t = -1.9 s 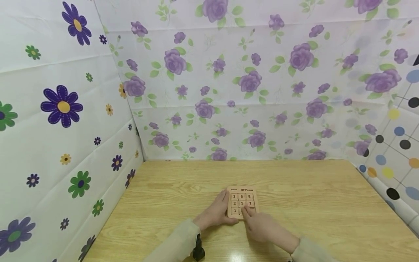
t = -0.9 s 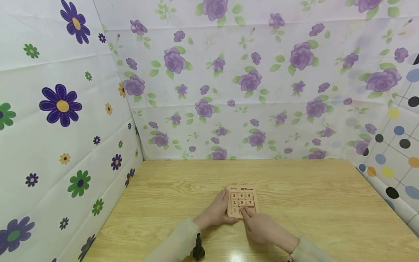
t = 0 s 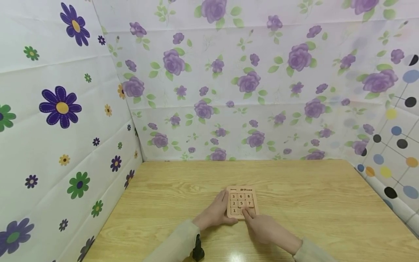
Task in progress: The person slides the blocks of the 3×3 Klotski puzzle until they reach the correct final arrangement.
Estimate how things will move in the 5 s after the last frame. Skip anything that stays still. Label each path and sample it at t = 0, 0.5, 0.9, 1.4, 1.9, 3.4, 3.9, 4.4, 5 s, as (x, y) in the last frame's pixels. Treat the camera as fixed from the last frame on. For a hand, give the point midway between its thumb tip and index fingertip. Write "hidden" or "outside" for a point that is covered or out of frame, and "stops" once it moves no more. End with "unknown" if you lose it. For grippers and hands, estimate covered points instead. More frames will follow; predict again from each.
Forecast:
wooden number 1 tile: (234, 210) (234, 210) (234, 210) (234, 210) (234, 210) (235, 211) (240, 211) stops

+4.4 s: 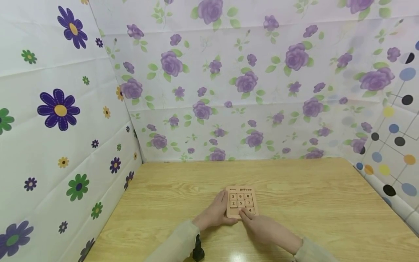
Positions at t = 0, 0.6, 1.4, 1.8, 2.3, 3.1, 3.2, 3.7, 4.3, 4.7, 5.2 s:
right hand: (244, 218) (243, 215) (234, 211) (233, 211) (234, 212) (237, 216) (237, 217) (237, 219) (237, 216) (235, 211) (230, 207)

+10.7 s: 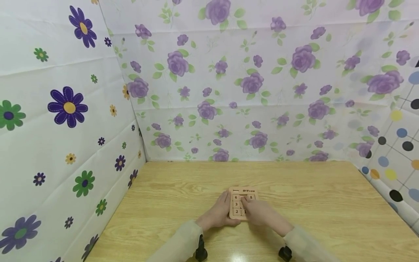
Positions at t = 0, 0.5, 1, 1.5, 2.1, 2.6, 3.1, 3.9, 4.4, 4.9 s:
right hand: (240, 203) (245, 201) (245, 202) (241, 202) (239, 202) (240, 202) (243, 203) (247, 208) (247, 207) (247, 204)

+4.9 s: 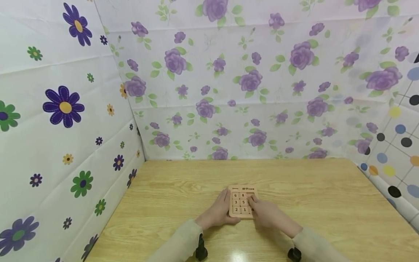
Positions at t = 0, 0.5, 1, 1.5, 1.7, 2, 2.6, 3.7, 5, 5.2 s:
right hand: (246, 202) (246, 201) (247, 200) (247, 201) (247, 203) (248, 205) (250, 214) (249, 210) (245, 210) (243, 211)

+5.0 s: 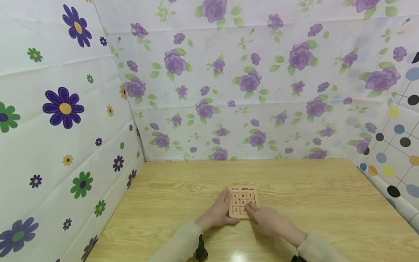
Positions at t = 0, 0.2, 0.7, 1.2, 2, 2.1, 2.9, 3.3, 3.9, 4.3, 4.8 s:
wooden number 1 tile: (244, 210) (244, 210) (245, 210) (248, 210) (253, 210) stops
right hand: (245, 211) (243, 212) (243, 215) (246, 216) (252, 216) (252, 217) (247, 216) (242, 215) (240, 218) stops

